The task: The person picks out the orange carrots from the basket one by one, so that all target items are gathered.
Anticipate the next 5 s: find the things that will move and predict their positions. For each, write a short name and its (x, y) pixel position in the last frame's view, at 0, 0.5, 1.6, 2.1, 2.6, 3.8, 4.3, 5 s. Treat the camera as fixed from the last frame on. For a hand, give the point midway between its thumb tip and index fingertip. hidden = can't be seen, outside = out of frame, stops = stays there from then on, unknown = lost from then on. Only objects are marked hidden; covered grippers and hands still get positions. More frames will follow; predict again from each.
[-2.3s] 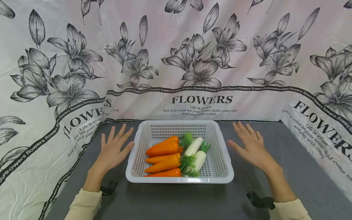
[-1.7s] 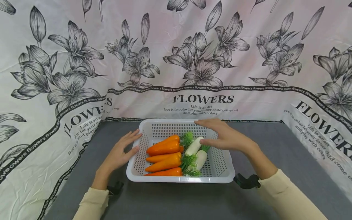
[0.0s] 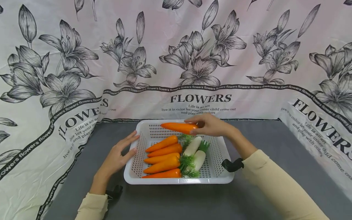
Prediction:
orange carrot: (181, 128) (227, 126) (229, 133) (230, 136) stops
orange carrot: (164, 165) (164, 165) (164, 165) (164, 165) (164, 165) (174, 160) (200, 126) (240, 123)
right hand: (190, 128) (233, 128) (234, 133) (210, 115) (172, 155) (181, 157) (209, 127) (246, 127)

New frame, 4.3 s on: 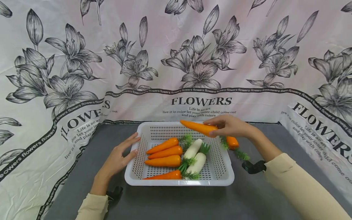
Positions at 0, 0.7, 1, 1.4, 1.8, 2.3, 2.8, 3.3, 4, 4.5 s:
orange carrot: (200, 128) (241, 125) (242, 131) (240, 136) (242, 137) (242, 137) (243, 137) stops
right hand: (209, 129) (246, 129) (246, 134) (245, 139) (245, 139) (246, 140) (246, 139) (238, 123) (184, 136) (176, 154)

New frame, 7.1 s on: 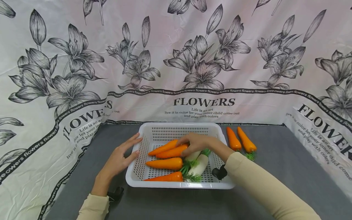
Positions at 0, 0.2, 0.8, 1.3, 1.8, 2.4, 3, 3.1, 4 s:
orange carrot: (174, 152) (177, 147) (201, 125) (241, 123) (257, 137) (254, 141) stops
right hand: (182, 150) (184, 146) (209, 126) (247, 126) (260, 138) (259, 140) (260, 138) (260, 135) (204, 121)

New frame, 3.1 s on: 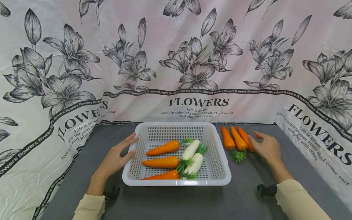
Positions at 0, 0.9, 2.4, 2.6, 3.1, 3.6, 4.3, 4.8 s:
orange carrot: (166, 148) (166, 148) (165, 149) (165, 152) (164, 153) (166, 145) (205, 113) (249, 123)
right hand: (252, 134) (199, 121) (174, 146) (173, 148) (173, 151) (174, 144) (214, 115) (254, 125)

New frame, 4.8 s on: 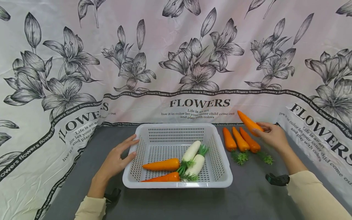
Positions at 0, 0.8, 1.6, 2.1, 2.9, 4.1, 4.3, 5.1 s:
orange carrot: (250, 124) (258, 138) stops
orange carrot: (164, 165) (164, 165) (164, 165) (164, 165) (164, 165) (164, 165) (166, 162) (193, 134)
right hand: (255, 126) (264, 140) (262, 131) (224, 118) (176, 151) (173, 163) (174, 159) (203, 134)

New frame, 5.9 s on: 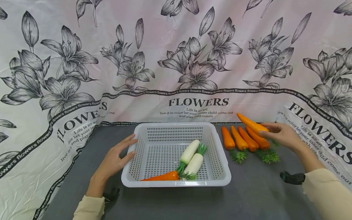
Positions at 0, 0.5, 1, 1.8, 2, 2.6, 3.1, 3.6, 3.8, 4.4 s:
orange carrot: (254, 125) (269, 135) (268, 138) stops
right hand: (261, 129) (277, 138) (277, 141) (262, 121) (244, 118) (198, 134) (176, 157) (171, 168) (170, 170) (169, 176)

